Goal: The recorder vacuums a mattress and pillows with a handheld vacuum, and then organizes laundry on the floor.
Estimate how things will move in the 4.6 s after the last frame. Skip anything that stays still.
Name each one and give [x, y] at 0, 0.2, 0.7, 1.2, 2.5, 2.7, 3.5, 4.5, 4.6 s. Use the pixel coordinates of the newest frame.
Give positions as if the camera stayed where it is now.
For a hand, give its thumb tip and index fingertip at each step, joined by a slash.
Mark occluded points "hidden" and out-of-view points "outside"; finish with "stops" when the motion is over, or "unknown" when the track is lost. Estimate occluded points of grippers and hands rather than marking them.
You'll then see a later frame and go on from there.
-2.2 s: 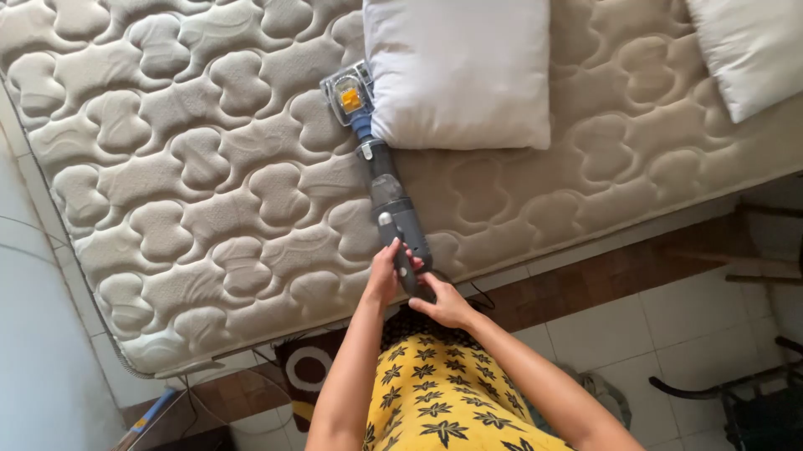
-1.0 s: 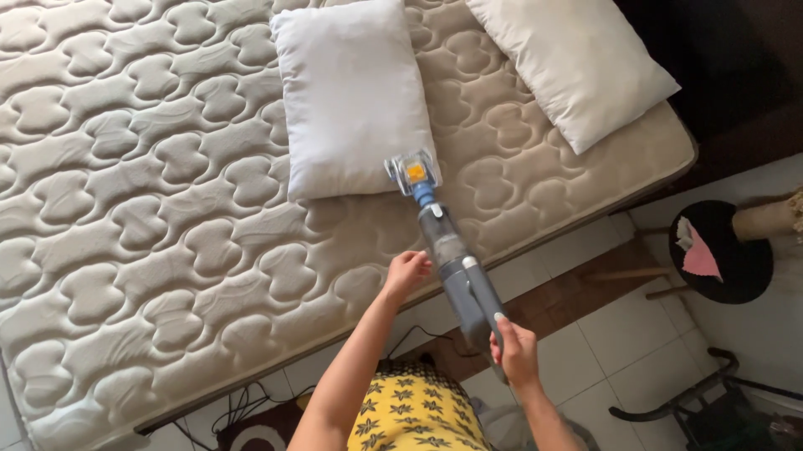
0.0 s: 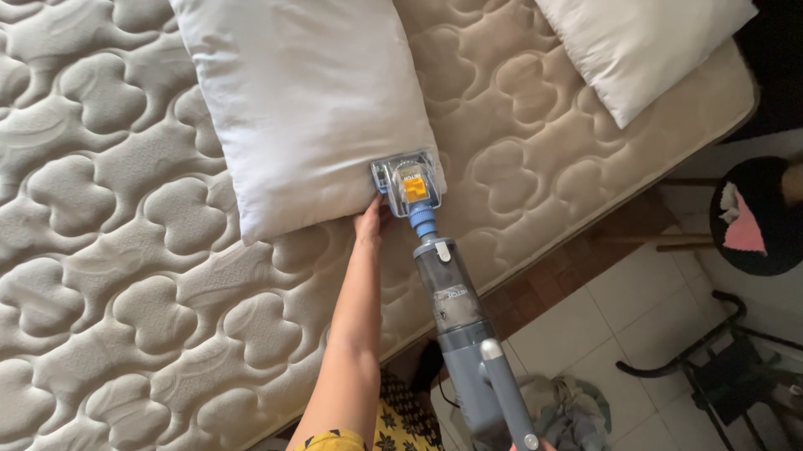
gray and blue handheld vacuum: [457, 309] [459, 296] [462, 275] [458, 276] [448, 217] [443, 204] [446, 199] [430, 118] [427, 109]
white pillow: [314, 100] [315, 99] [315, 136] [320, 85] [320, 70] [321, 67] [327, 66] [324, 46] [323, 45]
left hand: [379, 191]/[381, 195] [386, 177]/[387, 178] [374, 175]/[378, 177] [388, 162]/[388, 157] [393, 152]/[399, 166] [393, 152]/[400, 164] [391, 140]/[391, 131] [391, 139]/[397, 137] [392, 140]/[397, 137]
right hand: [527, 432]/[522, 436] [521, 426]/[516, 428] [541, 390]/[527, 413] [524, 420]/[519, 420] [514, 339]/[505, 346] [505, 327]/[496, 330] [490, 324]/[513, 291] [475, 210]/[498, 184] [474, 201]/[497, 175]

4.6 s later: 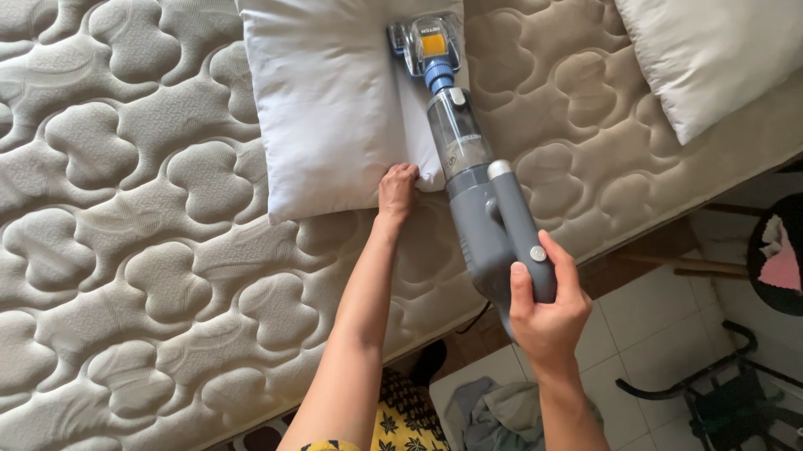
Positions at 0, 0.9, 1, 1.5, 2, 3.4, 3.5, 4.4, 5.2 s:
gray and blue handheld vacuum: [467, 162] [457, 111] [457, 104] [451, 80] [442, 31] outside [473, 24] [405, 236] [386, 184]
white pillow: [351, 88] [353, 81] [354, 82] [356, 77] [354, 67] [361, 56] [358, 63] [359, 100] [361, 102]
left hand: [411, 180]/[416, 177] [412, 179]/[418, 174] [413, 180]/[418, 174] [413, 181]/[418, 172] [412, 179]/[417, 171] [390, 187]/[394, 172] [349, 191]/[354, 168] [375, 211]/[379, 210] [375, 210]/[380, 209]
right hand: [518, 262]/[544, 234] [509, 198]/[533, 169] [510, 191]/[535, 162] [503, 163]/[530, 134] [501, 97]/[529, 64] outside [561, 92]/[579, 56] [462, 335]/[484, 303] [437, 276]/[458, 244]

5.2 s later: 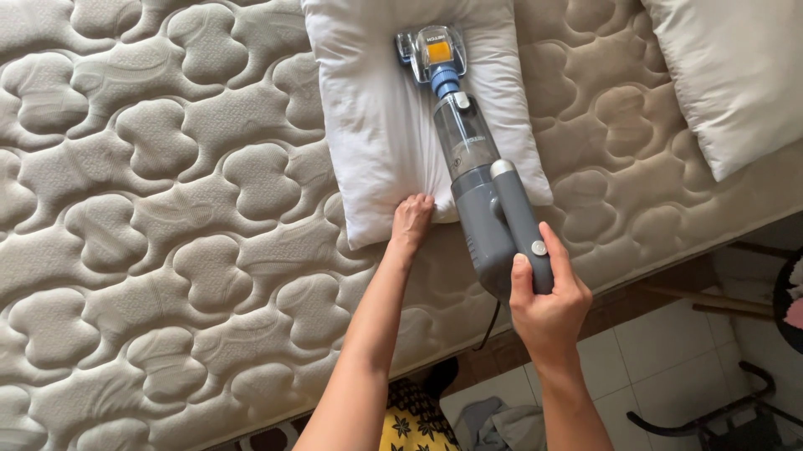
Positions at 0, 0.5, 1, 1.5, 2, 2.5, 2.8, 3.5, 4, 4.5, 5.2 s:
gray and blue handheld vacuum: [474, 164] [456, 130] [445, 83] [431, 40] [411, 46] [429, 246] [431, 225] [399, 164] [380, 111] [362, 67] [352, 12]
white pillow: [420, 100] [418, 98] [420, 91] [419, 90] [400, 102] [400, 91] [422, 97] [432, 99] [433, 87] [434, 83] [432, 78]
left hand: [424, 206]/[429, 205] [424, 207]/[428, 206] [423, 204]/[428, 202] [422, 210]/[428, 204] [424, 229]/[427, 225] [405, 236]/[402, 202] [413, 226]/[406, 196] [427, 239]/[417, 199] [428, 240]/[418, 196] stops
right hand: [520, 255]/[544, 224] [503, 211]/[526, 180] [495, 146]/[518, 112] [480, 80]/[503, 45] [481, 100]/[503, 62] [493, 353]/[514, 319] [481, 332]/[502, 302] [448, 262]/[467, 240] [437, 198]/[455, 177] [422, 143]/[435, 118] [413, 31]/[425, 9]

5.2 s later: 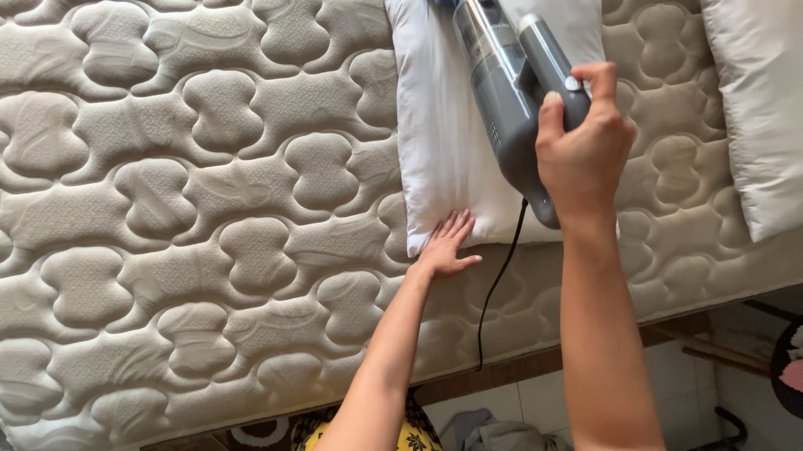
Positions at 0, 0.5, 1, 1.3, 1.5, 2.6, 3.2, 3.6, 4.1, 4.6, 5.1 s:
gray and blue handheld vacuum: [499, 65] [508, 111] [481, 258] [467, 230] [460, 218] [437, 108] [548, 204] [606, 339] [557, 357] [564, 317] [585, 259]
white pillow: [501, 110] [502, 119] [501, 130] [501, 135] [502, 137] [503, 132] [440, 118] [424, 131] [413, 129] stops
left hand: [479, 260]/[472, 216] [438, 234]/[430, 227] [428, 235]/[423, 244] [426, 239]/[423, 244] [427, 240]/[424, 246] [425, 240]/[423, 244] [496, 273]/[490, 280] [491, 268]/[479, 268] [484, 247]/[478, 258] [492, 248]/[481, 257] [494, 248]/[481, 261]
right hand: [557, 91]/[575, 74] [563, 174]/[587, 155] [524, 364]/[546, 346] [504, 318]/[525, 300] [497, 305]/[517, 288] [483, 141]/[510, 119] [653, 315]/[678, 296] outside outside [614, 441]/[632, 421] [634, 352]/[650, 335]

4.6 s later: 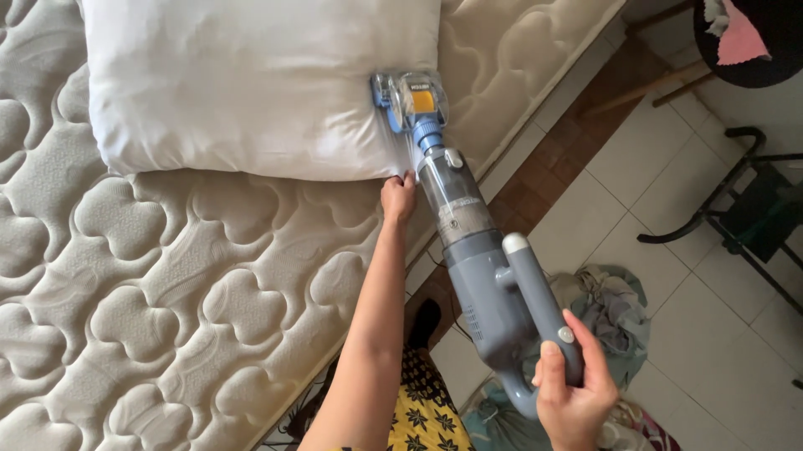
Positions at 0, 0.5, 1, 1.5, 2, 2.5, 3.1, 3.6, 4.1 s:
gray and blue handheld vacuum: [469, 231] [457, 160] [454, 97] [528, 177] [450, 239] [408, 157] [356, 91] [403, 54] [502, 141]
white pillow: [263, 73] [260, 68] [258, 66] [269, 73] [273, 67] [279, 57] [279, 46] [276, 72] hidden
left hand: [411, 169]/[407, 183] [411, 169]/[407, 187] [416, 172]/[411, 189] [380, 165]/[385, 176] [386, 165]/[387, 176] [392, 160]/[392, 175] [387, 163]/[387, 178] [315, 172]/[314, 172] unknown
right hand: [547, 344]/[564, 316] [535, 248]/[550, 222] [535, 154]/[548, 134] [630, 303]/[647, 276] [525, 349]/[544, 322] [478, 242]/[498, 214] [429, 166]/[444, 135] [493, 125]/[512, 104] [597, 252]/[621, 230]

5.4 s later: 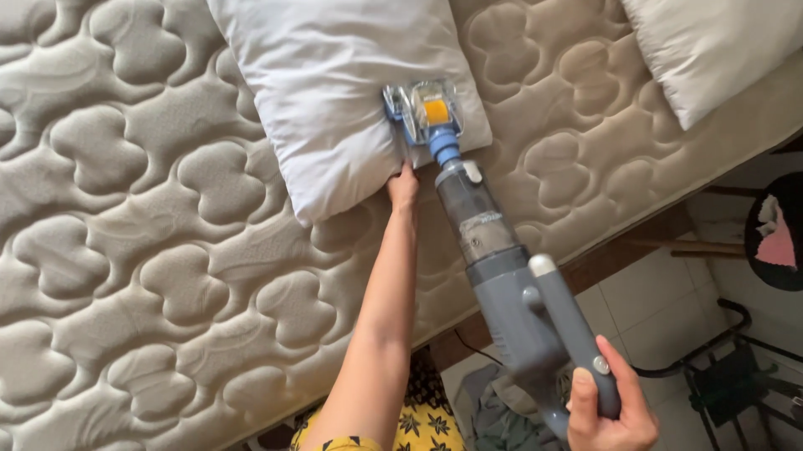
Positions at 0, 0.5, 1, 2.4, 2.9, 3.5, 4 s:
gray and blue handheld vacuum: [492, 246] [476, 172] [467, 124] outside outside [497, 278] [419, 216]
white pillow: [345, 81] [357, 71] [356, 69] [355, 56] [355, 63] [392, 89] [390, 81]
left hand: [408, 156]/[412, 163] [409, 156]/[414, 166] [409, 156]/[413, 168] [408, 158]/[413, 171] [406, 164]/[409, 173] [381, 183]/[384, 192] [384, 183]/[383, 186]
right hand: [577, 372]/[596, 345] [561, 273]/[580, 249] [546, 208]/[566, 181] [513, 41]/[528, 10] outside [598, 412]/[616, 373] [476, 319]/[496, 284]

